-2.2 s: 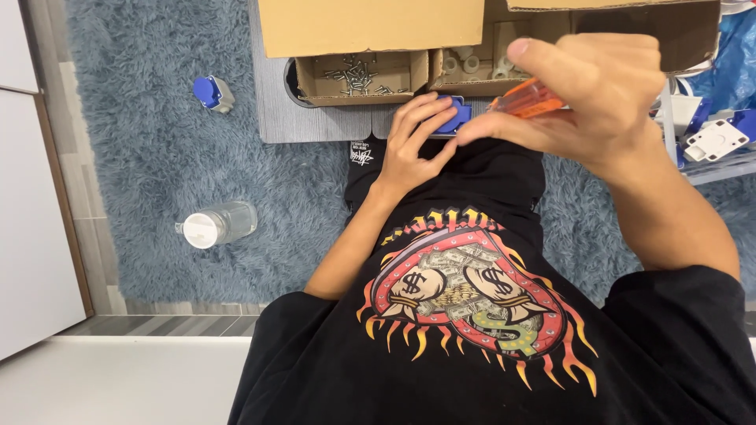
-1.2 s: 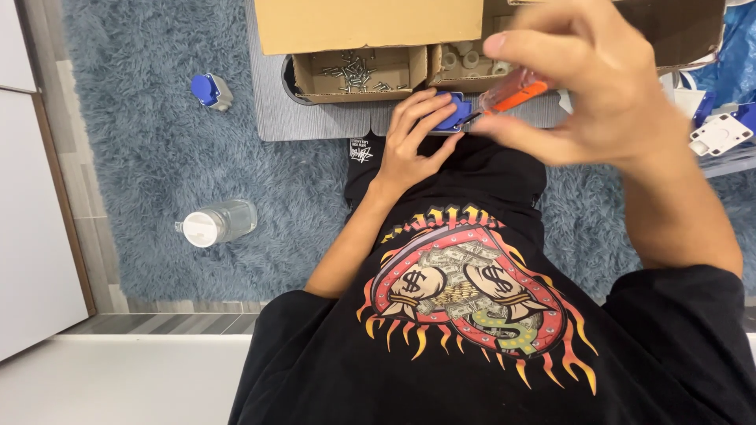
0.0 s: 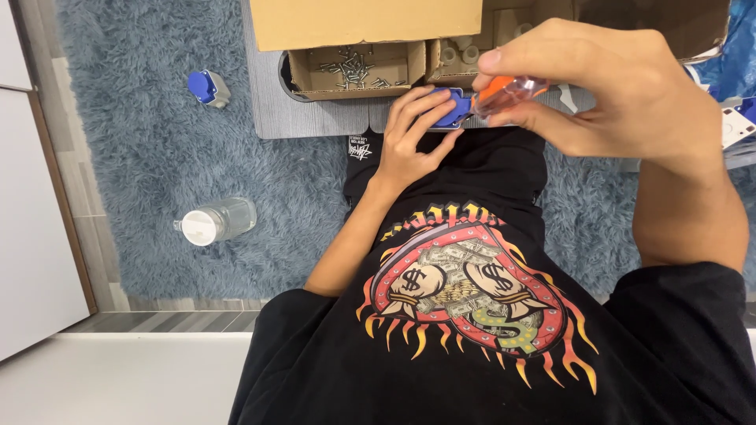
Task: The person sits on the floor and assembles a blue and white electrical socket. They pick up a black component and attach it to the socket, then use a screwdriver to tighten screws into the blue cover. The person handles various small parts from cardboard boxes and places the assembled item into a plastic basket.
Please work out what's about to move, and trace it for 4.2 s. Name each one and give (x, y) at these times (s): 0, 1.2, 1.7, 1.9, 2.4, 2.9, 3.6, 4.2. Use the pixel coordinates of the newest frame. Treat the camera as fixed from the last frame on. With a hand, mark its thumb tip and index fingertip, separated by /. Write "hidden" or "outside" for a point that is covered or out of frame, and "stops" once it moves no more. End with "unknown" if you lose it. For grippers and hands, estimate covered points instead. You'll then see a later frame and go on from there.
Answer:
orange-handled screwdriver: (501, 94) (492, 63) (444, 61) (476, 65) (554, 117) (568, 124) (587, 118) (627, 55)
small metal screw: hidden hidden hidden (366, 49) (384, 113) (390, 126) (410, 138) (472, 112)
left hand: (459, 124)/(453, 103) (458, 121)/(449, 103) (461, 124)/(449, 102) (449, 136)/(431, 114) (383, 125)/(387, 101) (392, 129)/(396, 117) (412, 143)/(407, 133) (456, 137)/(429, 98)
right hand: (490, 118)/(487, 62) (503, 64)/(553, 37) (444, 65)/(455, 45) (486, 71)/(521, 53) (594, 116)/(643, 102) (609, 123)/(662, 105) (630, 110)/(684, 80) (626, 49)/(661, 20)

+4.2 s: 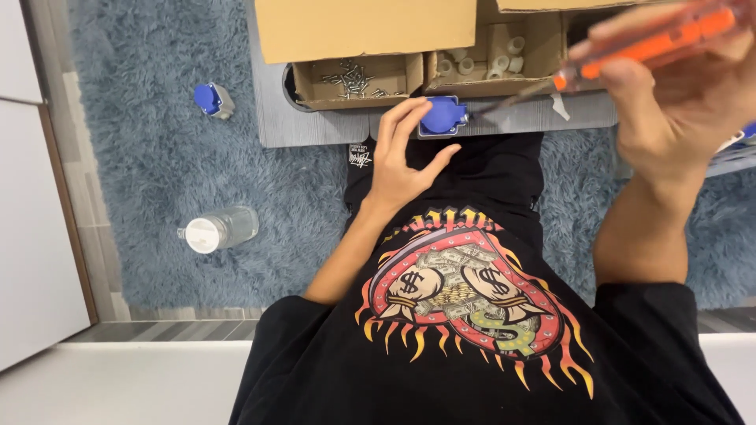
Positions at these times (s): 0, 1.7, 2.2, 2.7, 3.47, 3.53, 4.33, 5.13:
orange-handled screwdriver: (614, 61) (501, 38) (499, 41) (503, 41) (493, 42) (491, 46) (496, 43) (500, 46)
small metal screw: (470, 117) (464, 100) hidden hidden hidden hidden hidden hidden
right hand: (613, 56)/(644, 29) (513, 53)/(481, 36) (455, 68)/(521, 28) (499, 60)/(485, 47) (509, 62)/(482, 41) (502, 61)/(470, 23) (500, 60)/(474, 37) (486, 75)/(488, 31)

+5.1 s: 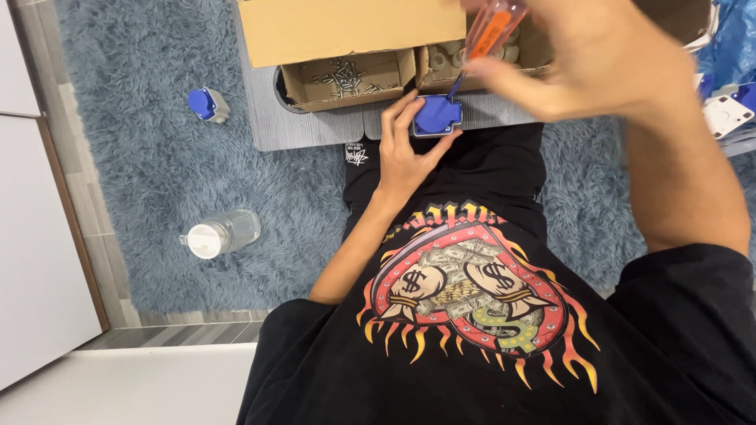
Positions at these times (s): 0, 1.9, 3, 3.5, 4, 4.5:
orange-handled screwdriver: (486, 38) (483, 46) (435, 54) (416, 57) (464, 55) (568, 70)
small metal screw: hidden hidden hidden hidden (349, 66) (391, 75)
left hand: (456, 130)/(420, 101) (456, 129)/(419, 100) (455, 132)/(418, 102) (436, 140)/(418, 108) (458, 139)/(423, 108) (397, 131)/(373, 107)
right hand: (472, 69)/(472, 23) (498, 48)/(463, 34) unknown

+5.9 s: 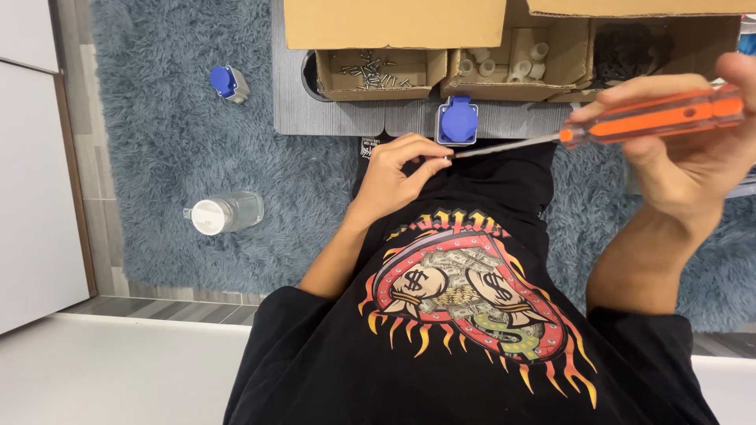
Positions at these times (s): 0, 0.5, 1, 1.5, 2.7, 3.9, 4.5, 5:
orange-handled screwdriver: (614, 125) (622, 101) (582, 95) (572, 98) (568, 104) (558, 110) (553, 105) (549, 101)
small metal screw: (450, 157) (480, 143) (480, 136) (480, 136) hidden hidden hidden hidden
left hand: (448, 160)/(450, 155) (461, 151)/(454, 110) stops
right hand: (645, 139)/(722, 61) (619, 109)/(733, 38) (569, 109)/(651, 41) (528, 105)/(611, 44) (516, 117)/(603, 55) (550, 121)/(565, 69) (512, 113)/(557, 56) (545, 117)/(554, 53)

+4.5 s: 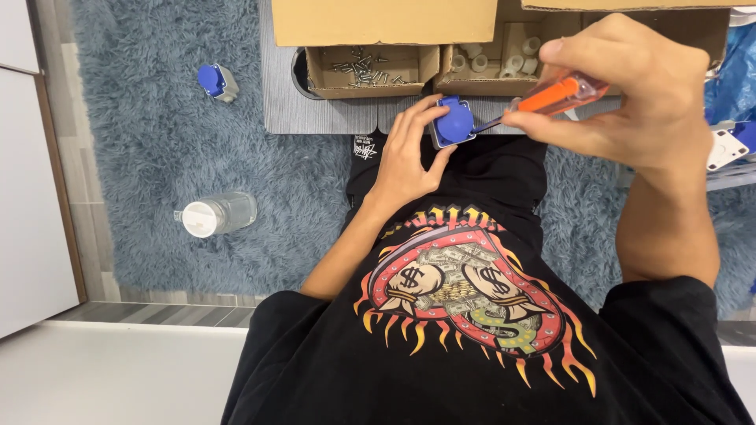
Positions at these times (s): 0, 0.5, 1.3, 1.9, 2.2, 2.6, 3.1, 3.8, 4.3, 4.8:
orange-handled screwdriver: (543, 100) (539, 96) (547, 102) (534, 113) (528, 114) (544, 114) (542, 123) (550, 69) (499, 72) (462, 66)
right hand: (502, 109)/(547, 51) (535, 113)/(543, 48) (482, 117)/(552, 49) (547, 119)/(537, 75) (500, 123)/(527, 81) (470, 121)/(546, 64) (553, 121)/(532, 95) (537, 68)/(592, 6) (518, 76)/(561, 50) (470, 76)/(497, 55)

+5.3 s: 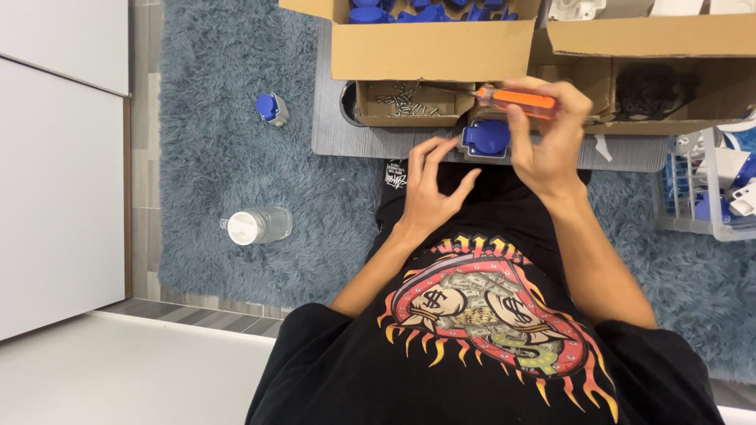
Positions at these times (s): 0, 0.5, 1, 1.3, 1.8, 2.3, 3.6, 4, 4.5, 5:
orange-handled screwdriver: (502, 99) (538, 124) (564, 139) (570, 152) (581, 152) (581, 149) (616, 112) (591, 110) (591, 107) (585, 115)
small metal screw: hidden hidden (421, 113) (425, 136) (426, 139) (427, 144) (511, 152) (511, 152) hidden hidden
left hand: (474, 170)/(454, 139) (422, 151)/(412, 135) (415, 140)/(407, 117) (421, 138)/(424, 127) (416, 143)/(421, 129) (422, 149)/(428, 137) (480, 161)/(472, 132) stops
right hand: (514, 106)/(541, 89) (562, 132)/(594, 130) (607, 145)/(641, 140) (617, 158)/(650, 149) (637, 156)/(664, 143) (627, 150)/(658, 139) (630, 109)/(702, 62) (584, 118)/(655, 51) (532, 108)/(626, 51) (584, 134)/(604, 56)

